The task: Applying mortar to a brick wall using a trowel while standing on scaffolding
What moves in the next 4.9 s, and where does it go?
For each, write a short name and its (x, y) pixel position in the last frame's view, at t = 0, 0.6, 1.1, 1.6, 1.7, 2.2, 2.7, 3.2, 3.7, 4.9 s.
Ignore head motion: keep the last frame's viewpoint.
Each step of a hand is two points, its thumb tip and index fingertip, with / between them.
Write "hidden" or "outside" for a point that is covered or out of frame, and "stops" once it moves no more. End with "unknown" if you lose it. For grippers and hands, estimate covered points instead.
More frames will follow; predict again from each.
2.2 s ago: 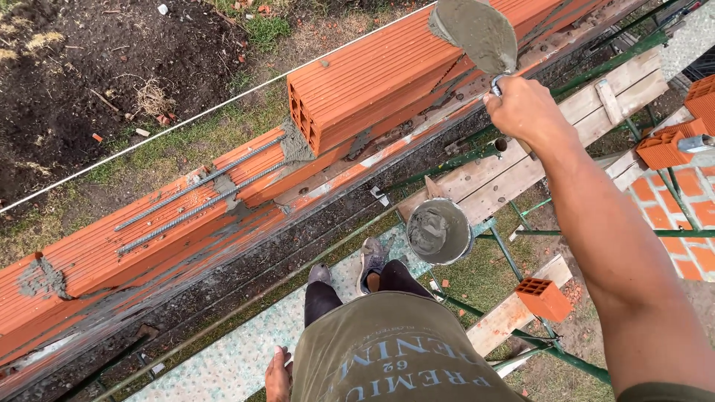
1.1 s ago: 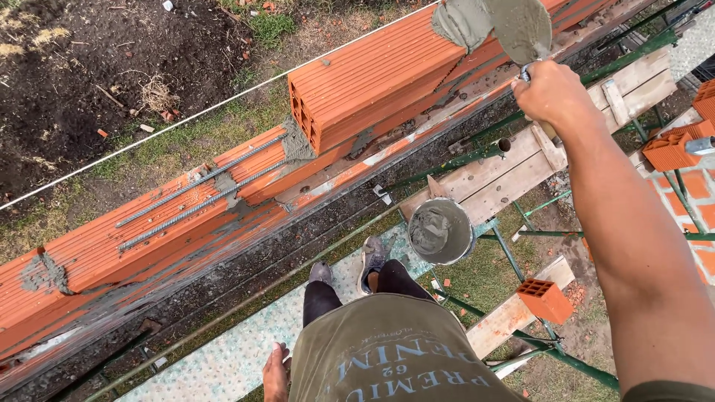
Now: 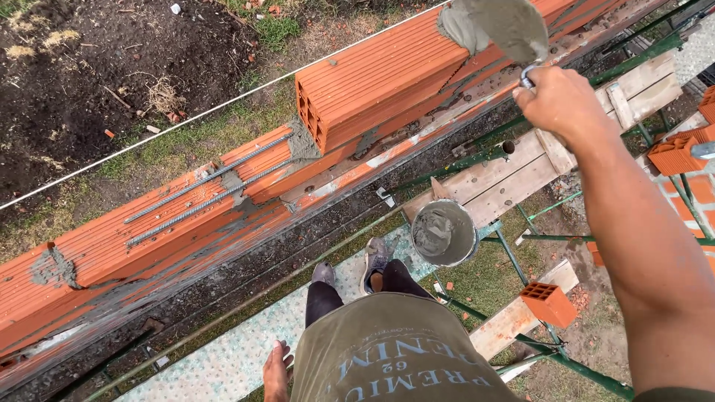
steel trowel with wooden handle: (520, 39) (530, 16) (526, 41) (497, 55) (497, 49) (501, 56) (480, 52) (497, 48) (495, 65) (479, 159)
left hand: (275, 343)/(285, 343) (285, 346)/(293, 348) (286, 341)/(295, 342) (279, 338)/(289, 338) (273, 341)/(284, 342) (260, 338)/(271, 339) (257, 337)/(269, 339) (262, 337)/(273, 339) (271, 337)/(281, 339) (268, 336)/(278, 341)
right hand: (521, 95)/(534, 99) (540, 77)/(553, 68) (532, 100)/(545, 99) (494, 107)/(507, 113) (494, 105)/(506, 114) (494, 108)/(506, 117) (483, 110)/(497, 116) (493, 104)/(504, 113) (524, 85)/(514, 95) (507, 197)/(497, 205)

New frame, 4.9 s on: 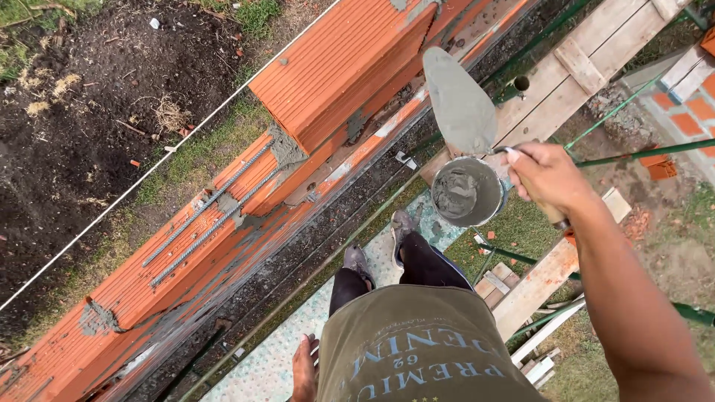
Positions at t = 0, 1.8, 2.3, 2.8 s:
steel trowel with wooden handle: (469, 121) (451, 197) (498, 208) (456, 120)
right hand: (508, 157)/(499, 168) (451, 212)/(447, 219) (483, 239)/(473, 239) (422, 157)/(415, 163)

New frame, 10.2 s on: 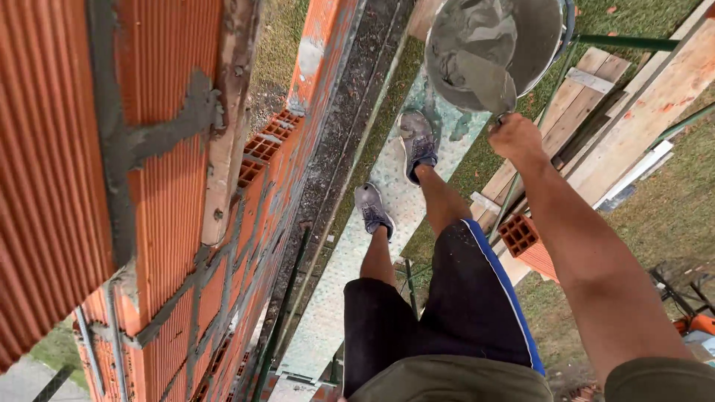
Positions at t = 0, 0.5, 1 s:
steel trowel with wooden handle: (493, 87) (466, 74) (528, 89)
right hand: (495, 135)/(498, 141) (468, 103)/(466, 114) (525, 168)/(505, 165)

